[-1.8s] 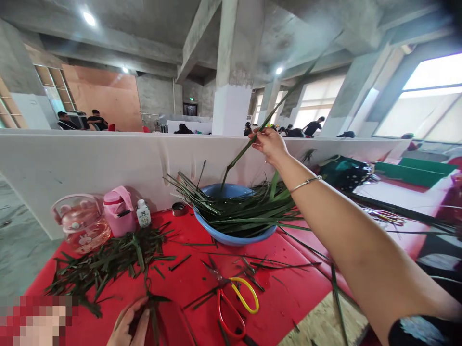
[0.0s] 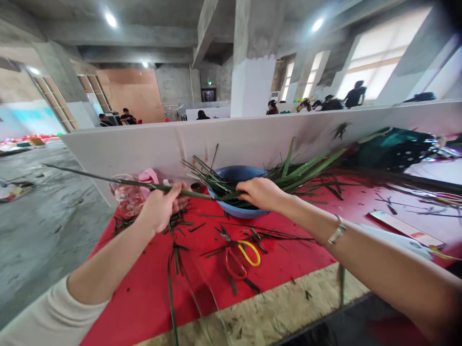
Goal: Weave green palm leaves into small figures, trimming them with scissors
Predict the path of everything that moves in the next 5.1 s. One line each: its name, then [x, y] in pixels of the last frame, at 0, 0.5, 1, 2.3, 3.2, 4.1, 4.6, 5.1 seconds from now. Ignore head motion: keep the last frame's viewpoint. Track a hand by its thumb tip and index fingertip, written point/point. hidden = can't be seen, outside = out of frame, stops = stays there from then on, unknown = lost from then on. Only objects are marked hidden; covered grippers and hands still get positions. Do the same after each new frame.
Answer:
long green palm leaf: [159, 187] [178, 260] [186, 292] [180, 291] [176, 288] [177, 292] [179, 297] [183, 286]
scissors with red and yellow handles: [235, 250] [235, 250] [235, 250] [238, 251] [252, 274] [249, 264] [248, 259] [256, 262]
left hand: [184, 183]/[186, 185] [186, 254]/[187, 251] [211, 280]/[218, 283] [209, 254]/[210, 265] [208, 258]/[209, 264] [210, 261]/[210, 269] [214, 263]/[220, 259] [213, 263]/[213, 271]
right hand: [242, 197]/[241, 194] [248, 243]/[242, 241] [244, 244]/[240, 243] [237, 262]/[239, 242] [245, 263]/[247, 280] unknown

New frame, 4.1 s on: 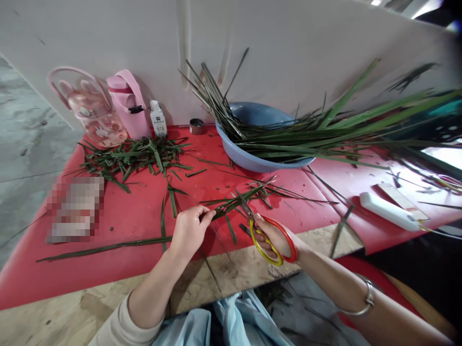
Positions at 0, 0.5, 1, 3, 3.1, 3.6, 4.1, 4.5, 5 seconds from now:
long green palm leaf: [172, 238] [175, 247] [180, 237] [234, 232] [228, 224] [217, 216] [214, 213] [219, 218] [206, 197]
scissors with red and yellow handles: [262, 221] [261, 216] [270, 220] [281, 208] stops
left hand: [213, 212]/[212, 218] [219, 216]/[227, 211] [219, 217]/[217, 223] unknown

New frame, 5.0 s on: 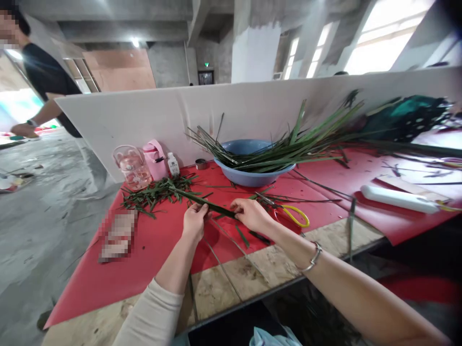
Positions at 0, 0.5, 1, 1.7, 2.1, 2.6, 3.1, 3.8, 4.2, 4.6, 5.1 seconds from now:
long green palm leaf: [214, 208] [215, 208] [216, 210] [202, 205] [221, 212] [219, 205] [215, 211] [211, 213] [209, 211] [210, 208] [210, 198]
left hand: [212, 204]/[208, 204] [203, 204]/[202, 204] [206, 202]/[205, 206] [202, 204]/[202, 200] [218, 215]/[219, 208] [217, 210]/[218, 217] [216, 211]/[218, 211] [216, 215]/[209, 221] [212, 213]/[209, 217] [212, 214]/[208, 218] [209, 213]/[206, 213]
right hand: [240, 215]/[231, 211] [233, 210]/[231, 212] [239, 214]/[236, 217] [219, 195]/[211, 192] [220, 200]/[220, 186] [217, 200]/[219, 201] [211, 205]/[212, 205] [209, 210]/[212, 209] [208, 212]/[209, 212] [208, 211]/[209, 213] [208, 212]/[207, 207]

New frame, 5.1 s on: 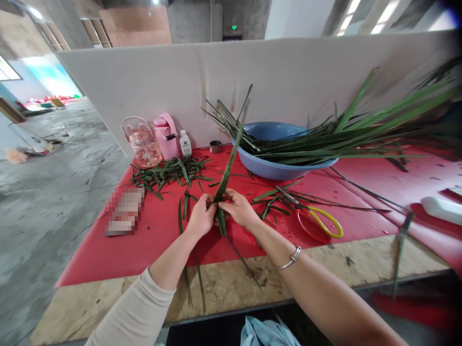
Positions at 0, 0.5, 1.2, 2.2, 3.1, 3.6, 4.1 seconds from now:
long green palm leaf: [222, 187] [221, 189] [220, 191] [217, 193] [214, 199] [215, 205] [217, 202]
left hand: [220, 203]/[216, 203] [226, 206]/[219, 206] [223, 204]/[219, 207] [221, 205]/[210, 211] [211, 196]/[213, 196] [218, 202]/[210, 205] [221, 202]/[215, 207]
right hand: [219, 203]/[218, 197] [220, 203]/[222, 199] [217, 204]/[216, 205] [217, 214]/[220, 207] [212, 215]/[215, 214] [216, 206]/[221, 207] [216, 208]/[216, 202]

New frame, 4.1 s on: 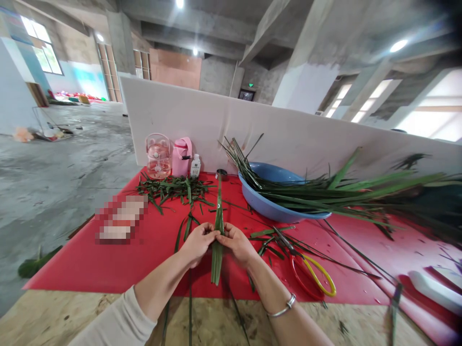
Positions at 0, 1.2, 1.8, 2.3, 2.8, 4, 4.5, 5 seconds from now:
long green palm leaf: [219, 229] [222, 214] [214, 214] [211, 217] [205, 231] [217, 234] [215, 226] [216, 217]
left hand: [223, 230]/[215, 233] [223, 232]/[218, 230] [215, 225]/[211, 224] [211, 225]/[203, 224] [208, 217]/[205, 217] [218, 229]/[210, 229] [214, 222]/[212, 222] [211, 227]/[212, 224]
right hand: [217, 235]/[217, 228] [217, 231]/[219, 225] [219, 237]/[211, 226] [211, 245]/[206, 245] [208, 261]/[200, 264] [216, 226]/[219, 226] [214, 232]/[217, 220] [212, 234]/[212, 226]

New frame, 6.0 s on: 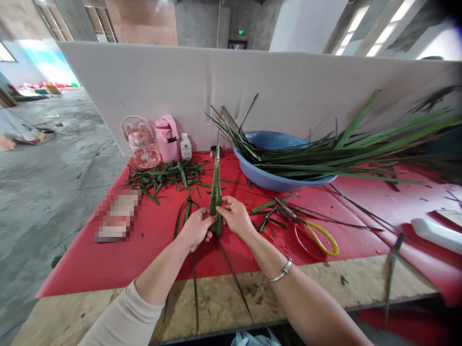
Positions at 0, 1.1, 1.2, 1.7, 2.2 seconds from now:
long green palm leaf: [216, 194] [209, 193] [208, 194] [209, 192] [204, 187]
left hand: [219, 217]/[215, 216] [210, 204]/[207, 200] [215, 208]/[210, 206] [211, 205]/[206, 202] [213, 209]/[212, 204]
right hand: [216, 207]/[217, 205] [214, 207]/[216, 211] [213, 208]/[216, 212] [212, 209]/[214, 214] [212, 212]/[219, 204]

